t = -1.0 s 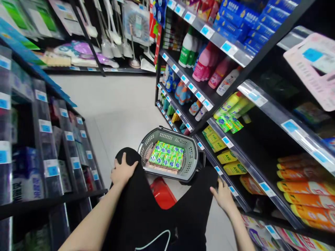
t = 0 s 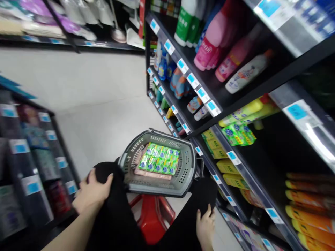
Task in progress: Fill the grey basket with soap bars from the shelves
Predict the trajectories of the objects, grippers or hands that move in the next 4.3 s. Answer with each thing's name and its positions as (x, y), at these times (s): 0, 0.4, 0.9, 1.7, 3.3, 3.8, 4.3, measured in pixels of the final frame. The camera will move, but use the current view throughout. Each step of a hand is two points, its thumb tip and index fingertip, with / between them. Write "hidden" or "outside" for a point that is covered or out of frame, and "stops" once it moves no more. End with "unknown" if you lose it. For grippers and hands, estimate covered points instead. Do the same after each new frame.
green wrapped soap bar: (233, 135) (236, 135) (235, 134) (240, 220) (169, 176) (169, 181) (168, 182)
right hand: (202, 208)/(209, 205) (234, 139)/(246, 132) (229, 133)/(239, 127) (252, 192)/(230, 178) (167, 184)/(169, 174) (160, 179)/(172, 176) (159, 178)/(169, 176)

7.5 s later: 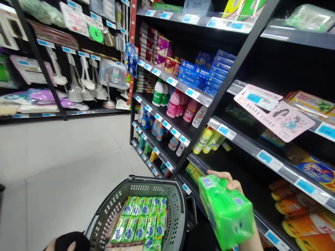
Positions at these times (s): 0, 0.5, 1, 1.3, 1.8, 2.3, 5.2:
green wrapped soap bar: (225, 209) (252, 223) (203, 179) (169, 202) outside outside hidden
right hand: (223, 203)/(223, 191) (244, 196)/(227, 188) (217, 179)/(196, 169) (166, 201)/(170, 195) outside/(138, 243) outside/(140, 246) unknown

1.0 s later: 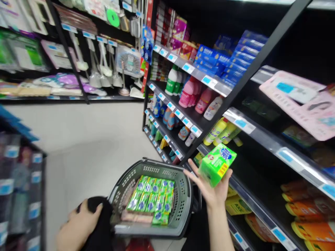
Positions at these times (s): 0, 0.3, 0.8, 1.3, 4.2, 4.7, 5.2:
green wrapped soap bar: (217, 165) (179, 181) (147, 217) (149, 218) hidden hidden hidden
left hand: (101, 197)/(92, 197) (105, 202)/(93, 199) (102, 206)/(92, 201) (101, 207)/(91, 201) unknown
right hand: (232, 166)/(210, 155) (177, 180)/(180, 176) (148, 223)/(150, 209) (151, 224)/(151, 212) unknown

